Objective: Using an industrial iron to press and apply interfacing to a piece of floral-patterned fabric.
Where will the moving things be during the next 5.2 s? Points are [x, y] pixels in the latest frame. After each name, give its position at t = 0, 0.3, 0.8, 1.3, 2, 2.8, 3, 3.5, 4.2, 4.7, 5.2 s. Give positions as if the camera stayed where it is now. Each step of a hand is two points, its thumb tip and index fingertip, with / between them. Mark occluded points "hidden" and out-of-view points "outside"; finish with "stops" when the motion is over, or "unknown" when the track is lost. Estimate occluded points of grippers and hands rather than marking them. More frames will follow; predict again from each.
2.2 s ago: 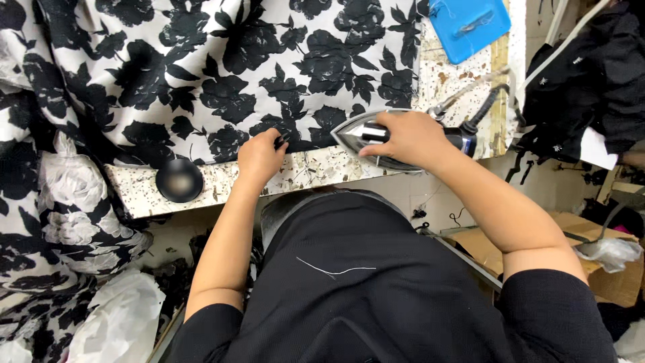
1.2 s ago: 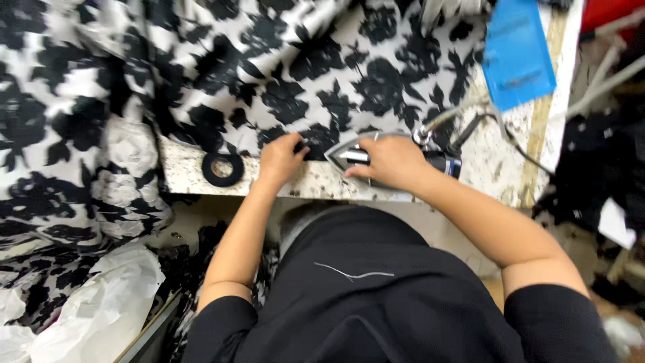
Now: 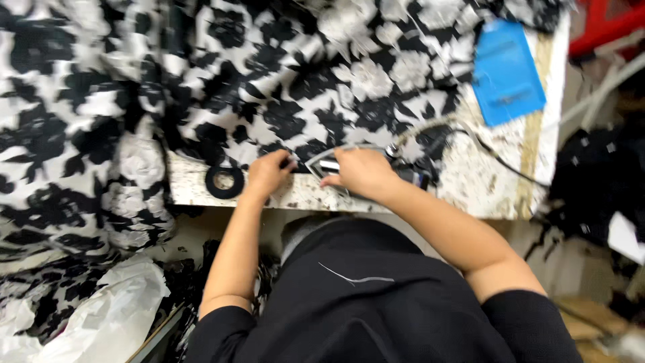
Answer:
industrial steam iron: [359, 169] [398, 175] [381, 170] [414, 178] [515, 187] [514, 194] stops
small black thread snips: [286, 161] [286, 161] [287, 160] [284, 158] [284, 158] [301, 171] [300, 166] [301, 158] [320, 175] [322, 171] [323, 168]
left hand: [295, 165]/[290, 158] [296, 167]/[292, 160] [297, 163]/[293, 158] [294, 163]/[290, 158] [293, 160]/[290, 159] [310, 178]/[302, 166] [308, 169]/[303, 164] [309, 161]/[309, 160] [319, 180]/[319, 168] [323, 173]/[320, 165] [327, 172]/[321, 164]
right hand: [323, 182]/[343, 164] [358, 185]/[379, 169] [340, 186]/[364, 165] [367, 188]/[388, 174] [498, 154]/[529, 157] [386, 182]/[386, 169] [357, 185]/[353, 168] [323, 171]/[318, 162] [329, 159]/[329, 158] [326, 159]/[326, 157] [327, 155]/[327, 153]

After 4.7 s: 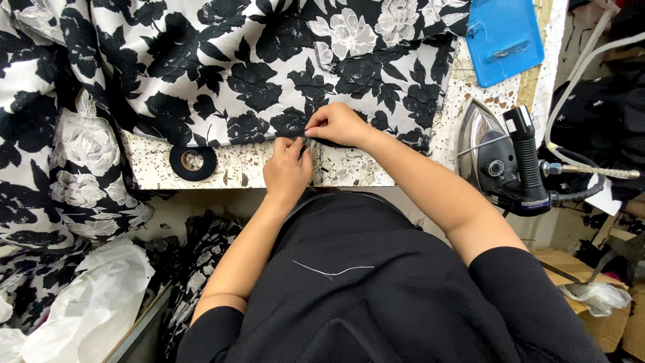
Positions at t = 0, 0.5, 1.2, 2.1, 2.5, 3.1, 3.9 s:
black and white floral fabric: [267, 73] [267, 73] [267, 73] [281, 18] outside outside outside
small black thread snips: [303, 149] [304, 145] [283, 165] [229, 43] outside outside outside
left hand: [305, 151]/[300, 142] [308, 150]/[301, 140] [303, 174]/[301, 156] [236, 48]/[234, 32] [285, 9]/outside [360, 47]/[386, 5] outside
right hand: [307, 135]/[307, 131] [308, 130]/[308, 126] [315, 166]/[314, 166] [372, 49]/[374, 50] outside outside outside

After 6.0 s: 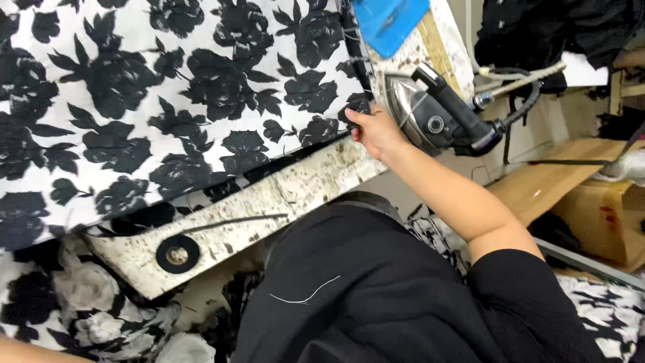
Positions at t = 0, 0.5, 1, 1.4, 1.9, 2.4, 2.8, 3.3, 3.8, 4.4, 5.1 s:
black and white floral fabric: [181, 101] [205, 127] [202, 130] [188, 142] stops
roll of black interfacing tape: [177, 254] [177, 254] [177, 254] [177, 254] [177, 254] [177, 254] [177, 254] [177, 254] [177, 254] [155, 253] [202, 234]
small black thread snips: hidden hidden hidden [271, 208] [268, 212] [258, 217] [271, 212] [280, 205] [269, 210] [125, 237] [218, 191]
right hand: [346, 109]/[352, 107] [370, 136]/[371, 118] [355, 172]/[358, 145] [337, 176]/[331, 167] [303, 200]/[298, 192] [288, 207]/[282, 201] [289, 213]/[281, 208] [306, 202]/[299, 196] [309, 195]/[308, 193] [320, 166]/[325, 168] [367, 151]/[366, 149]

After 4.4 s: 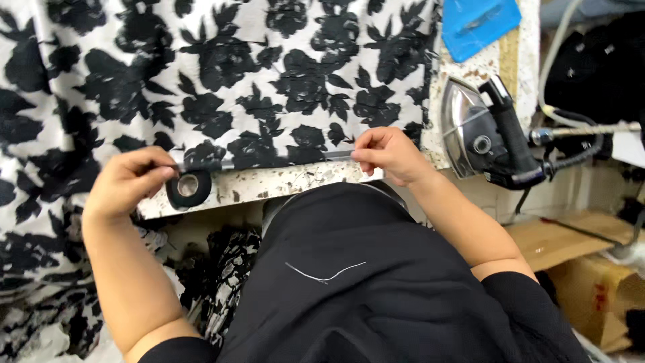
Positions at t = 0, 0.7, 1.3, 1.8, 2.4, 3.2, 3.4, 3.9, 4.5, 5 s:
black and white floral fabric: [232, 86] [232, 86] [232, 86] [232, 86] [232, 86] [232, 86] [232, 86] [232, 86] [245, 92] [246, 86]
roll of black interfacing tape: [188, 187] [220, 186] [210, 181] stops
small black thread snips: [156, 166] [248, 148] [269, 152] [265, 153] [273, 158] [343, 149] [343, 148] [341, 148] [218, 130] [211, 137]
left hand: [172, 166]/[173, 168] [261, 161]/[261, 160] [278, 161]/[272, 158] [273, 158]/[270, 160] [281, 164]/[273, 160] [336, 169]/[353, 151] [337, 170]/[353, 152] [333, 168]/[351, 151] [221, 134]/[215, 134] [213, 137]/[207, 137]
right hand: [353, 152]/[357, 155] [401, 150]/[400, 148] [406, 153]/[414, 151] [381, 168]/[388, 148] [380, 173]/[387, 149] [379, 174]/[388, 147] [394, 169]/[405, 140] [471, 98]/[496, 90] [381, 170]/[394, 140] [376, 170]/[389, 138]

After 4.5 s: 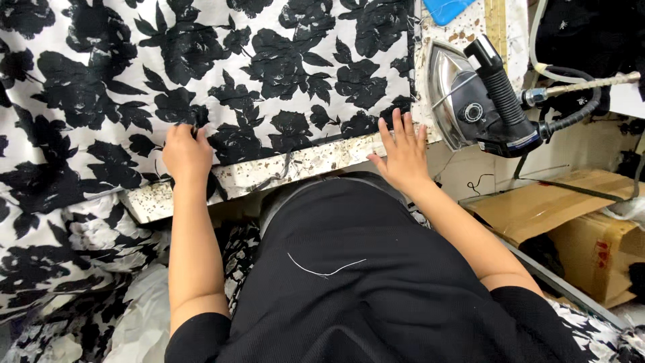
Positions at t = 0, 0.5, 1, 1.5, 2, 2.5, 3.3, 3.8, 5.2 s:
industrial steam iron: [478, 101] [478, 101] [478, 101] [478, 101] [478, 101] [480, 99] [381, 128] [347, 136] [407, 145]
small black thread snips: [195, 129] [188, 137] [278, 157] [252, 152] [259, 152] [258, 152] [259, 151] [257, 152] [212, 159]
left hand: [200, 133]/[193, 133] [191, 137]/[185, 138] [283, 159]/[279, 154] [266, 160]/[266, 162] [269, 158]/[262, 159] [266, 154]/[250, 165] [267, 157]/[257, 153] [261, 159]/[256, 155] [223, 166]/[221, 166]
right hand: [369, 153]/[379, 120] [364, 154]/[374, 119] [363, 153]/[374, 118] [363, 155]/[373, 118] [364, 156]/[375, 120] [471, 56]/[501, 32] [343, 152]/[361, 127] [305, 163]/[320, 137] [362, 160]/[396, 137]

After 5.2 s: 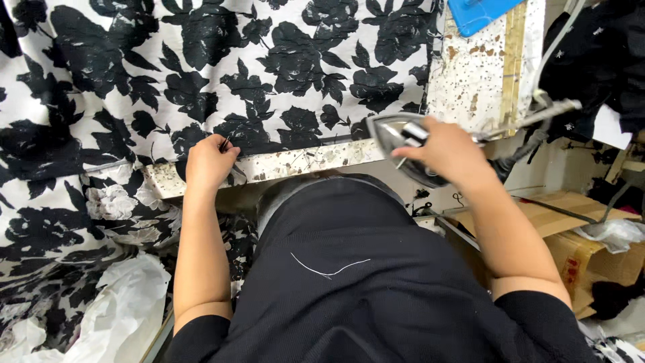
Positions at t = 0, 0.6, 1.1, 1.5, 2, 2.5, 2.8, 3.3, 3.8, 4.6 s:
industrial steam iron: [423, 149] [492, 120] [492, 119] [492, 119] [492, 119] [492, 119] [492, 119] [492, 119] [498, 120] [347, 134]
small black thread snips: [225, 144] [216, 145] [253, 168] [287, 157] [293, 154] [290, 156] [294, 178] [266, 137] [277, 127] [255, 168]
left hand: [235, 153]/[232, 152] [226, 149]/[206, 140] [258, 177]/[249, 165] [292, 167]/[288, 147] [297, 152]/[292, 141] [294, 160]/[288, 145] [297, 190]/[304, 169] [280, 145]/[268, 131] [298, 139]/[273, 130] [260, 180]/[245, 171]
right hand: [384, 158]/[416, 140] [473, 84]/[507, 88] [281, 150]/[280, 140] [288, 140]/[293, 135] [285, 142]/[289, 139] [284, 145]/[288, 141] [310, 161]/[312, 158] [343, 140]/[346, 135] [419, 107]/[429, 92] [305, 151]/[326, 124]

